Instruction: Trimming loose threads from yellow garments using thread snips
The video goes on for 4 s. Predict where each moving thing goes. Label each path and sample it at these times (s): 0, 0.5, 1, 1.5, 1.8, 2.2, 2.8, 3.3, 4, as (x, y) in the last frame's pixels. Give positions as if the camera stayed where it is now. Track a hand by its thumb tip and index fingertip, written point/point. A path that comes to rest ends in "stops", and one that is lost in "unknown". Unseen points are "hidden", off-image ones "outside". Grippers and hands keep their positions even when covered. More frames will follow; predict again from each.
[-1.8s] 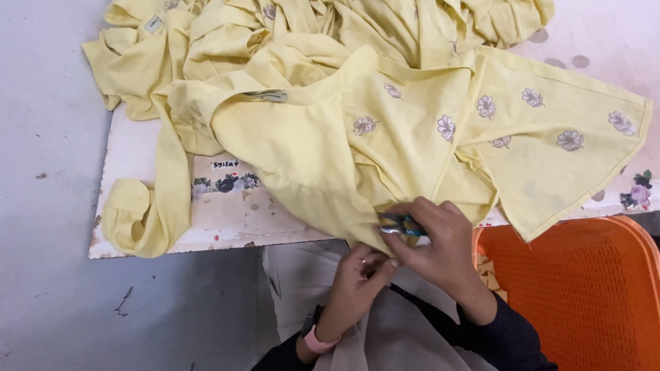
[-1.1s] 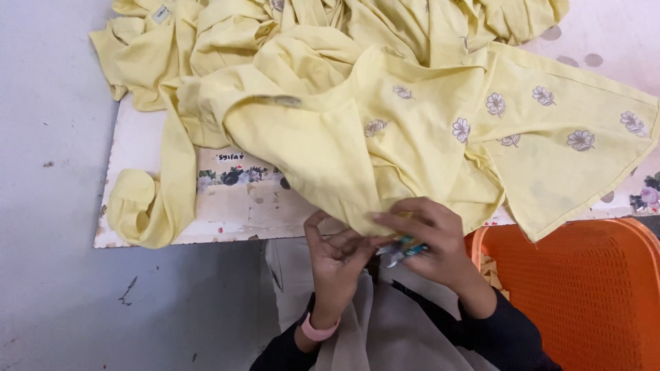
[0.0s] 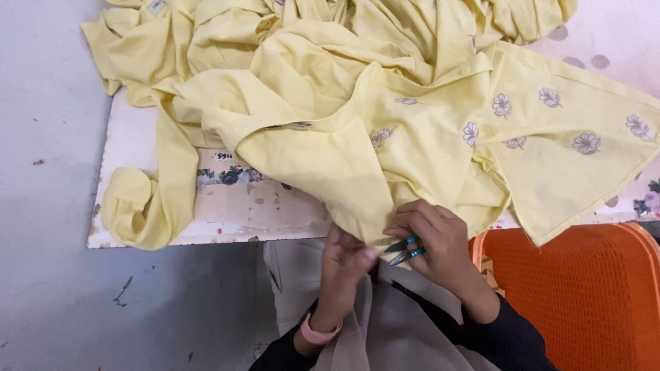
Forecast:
teal thread snips: (405, 249) (367, 261) (406, 226) (405, 280) (385, 235) (379, 243) (362, 240) (353, 243) (340, 176)
yellow flower-embroidered shirt: (392, 153) (383, 159) (384, 158) (383, 157) (379, 160) (380, 159) (377, 162) (377, 163) (370, 160)
left hand: (377, 249)/(357, 208) (362, 244)/(346, 252) (375, 248)/(354, 201) (354, 243)/(336, 212) (357, 242)/(339, 215) (357, 243)/(343, 217) (360, 247)/(359, 242) (359, 250)/(358, 237) (290, 195)/(303, 170)
right hand: (399, 230)/(394, 225) (359, 239)/(345, 227) (406, 217)/(387, 208) (370, 294)/(374, 260) (384, 237)/(385, 227) (379, 248)/(379, 234) (367, 245)/(365, 228) (363, 247)/(357, 232) (347, 167)/(339, 155)

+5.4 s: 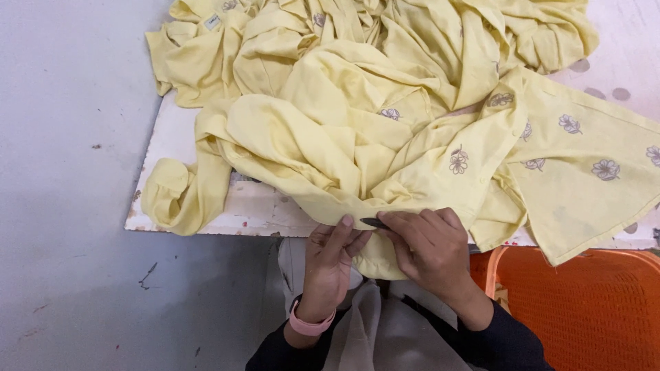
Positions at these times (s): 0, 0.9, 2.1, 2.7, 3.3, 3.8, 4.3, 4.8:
teal thread snips: (377, 223) (350, 225) (390, 234) (426, 88) (393, 95) (393, 94) (383, 109) (383, 110)
yellow flower-embroidered shirt: (397, 180) (385, 174) (380, 171) (397, 151) (388, 137) (390, 138) (388, 149) (387, 150)
left hand: (346, 222)/(352, 200) (350, 230)/(348, 210) (291, 213)/(292, 218) (373, 107)/(351, 100) (369, 100)/(345, 95) (371, 105)/(345, 99) (377, 120)/(361, 113) (378, 127)/(362, 115)
right hand: (384, 224)/(382, 216) (351, 231)/(348, 213) (398, 219)/(388, 202) (426, 92)/(423, 79) (382, 102)/(386, 81) (382, 100)/(384, 87) (372, 118)/(376, 99) (374, 120)/(376, 102)

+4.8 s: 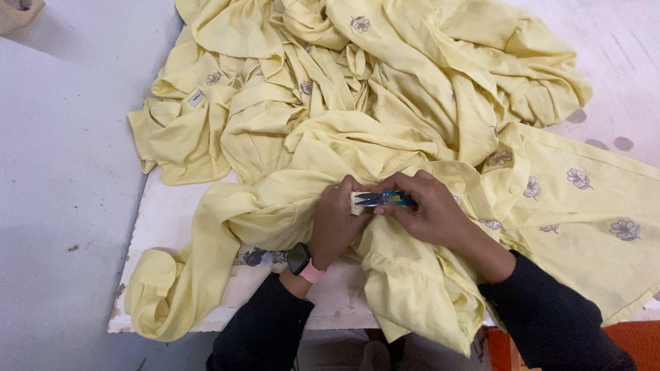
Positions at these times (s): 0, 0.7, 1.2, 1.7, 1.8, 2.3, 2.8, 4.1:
teal thread snips: (384, 199) (413, 189) (486, 109) outside (533, 58) (476, 172) (492, 186) (413, 207)
yellow flower-embroidered shirt: (392, 239) (394, 237) (426, 173) (377, 201) (377, 219) (396, 234) (403, 235) (382, 230)
left hand: (379, 208)/(360, 197) (364, 197)/(353, 190) outside (135, 156)/(145, 141) (161, 176)/(153, 135) (416, 218)/(410, 159) (429, 228)/(412, 188) (354, 210)/(345, 197)
right hand: (375, 210)/(375, 191) (404, 201)/(402, 176) unknown

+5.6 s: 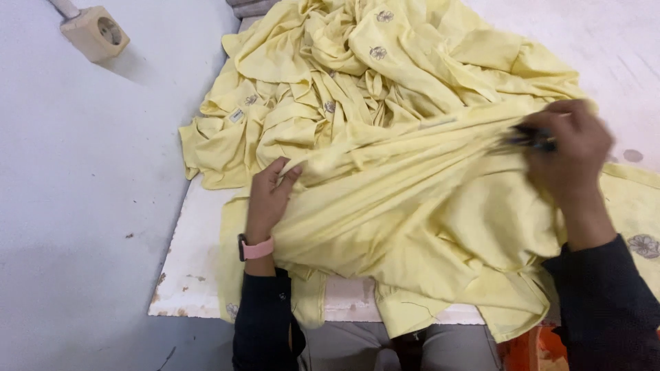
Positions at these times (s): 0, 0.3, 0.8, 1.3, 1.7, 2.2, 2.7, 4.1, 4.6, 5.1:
teal thread snips: (532, 139) (641, 109) (447, 174) (413, 197) (409, 201) (404, 200) (426, 186) (447, 181) (451, 180) (467, 166)
yellow flower-embroidered shirt: (407, 211) (432, 213) (428, 221) (425, 225) (425, 225) (425, 223) (427, 226) (424, 222) stops
left hand: (299, 166)/(288, 181) (325, 167)/(312, 148) (346, 182)/(344, 162) (363, 198)/(373, 194) (379, 198)/(372, 199) (387, 198)/(379, 203) (347, 174)/(338, 181) (370, 186)/(376, 184) (168, 196)/(112, 201) (349, 191)/(347, 195)
right hand: (531, 125)/(531, 116) (648, 127)/(640, 103) (432, 178)/(441, 153) (399, 204)/(401, 186) (397, 206)/(401, 188) (396, 202)/(397, 188) (409, 189)/(418, 174) (430, 172)/(432, 170) (434, 174)/(441, 175) (449, 165)/(454, 155)

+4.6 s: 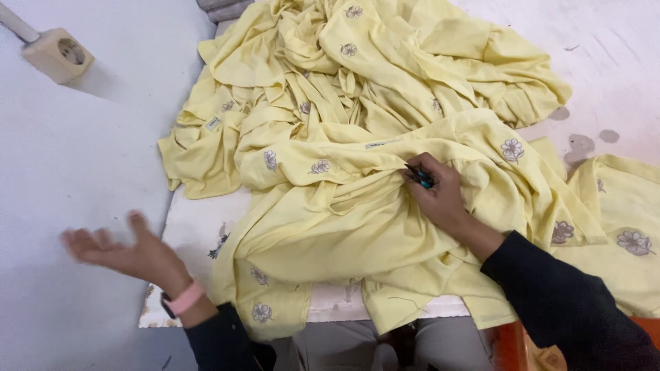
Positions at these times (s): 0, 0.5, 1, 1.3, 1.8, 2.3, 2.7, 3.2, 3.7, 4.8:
teal thread snips: (420, 176) (433, 161) (333, 195) (313, 196) (318, 200) (390, 173) (394, 175) (380, 187) (360, 184) (364, 192)
yellow flower-embroidered shirt: (397, 222) (393, 222) (384, 240) (375, 243) (371, 250) (381, 236) (396, 219) (385, 219) (389, 221) (390, 229)
left hand: (139, 215)/(79, 226) (317, 196)/(317, 200) (300, 200)/(298, 203) (299, 201)/(295, 202) (286, 200)/(283, 198) (349, 210)/(337, 195) (371, 184)/(347, 175) (358, 182)/(336, 174) (359, 190)/(341, 180) (360, 194)/(345, 190)
right hand: (402, 172)/(409, 172) (417, 162)/(420, 151) (334, 201)/(340, 188) (322, 195)/(332, 193) (325, 203)/(335, 196) (373, 188)/(364, 178) (379, 179)/(381, 168) (364, 203)/(365, 185) (360, 186)/(361, 177) (363, 196)/(364, 185)

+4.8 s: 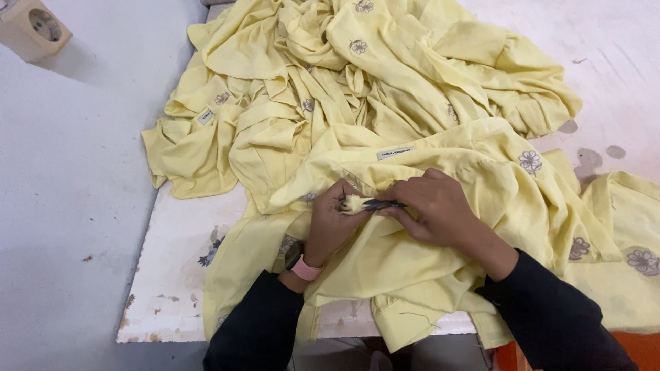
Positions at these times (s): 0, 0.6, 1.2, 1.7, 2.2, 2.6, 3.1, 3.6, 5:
teal thread snips: (382, 205) (383, 199) (404, 205) (407, 226) (415, 209) (408, 204) (428, 187) (407, 191) (525, 136)
yellow flower-embroidered shirt: (407, 245) (405, 244) (408, 244) (406, 245) (407, 245) (405, 244) (416, 239) (416, 244) (429, 248)
left hand: (374, 205)/(357, 200) (373, 202)/(351, 192) (379, 211)/(357, 202) (357, 215)/(351, 224) (362, 222)/(355, 227) (359, 219)/(355, 229) (412, 276)/(413, 283) (299, 176)/(279, 194) (269, 230)/(280, 227)
right hand: (380, 209)/(382, 197) (379, 206)/(379, 192) (386, 206)/(385, 193) (381, 219)/(382, 214) (384, 212)/(385, 201) (388, 214)/(401, 204) (400, 199)/(411, 177) (405, 198)/(398, 184) (506, 115)/(517, 110)

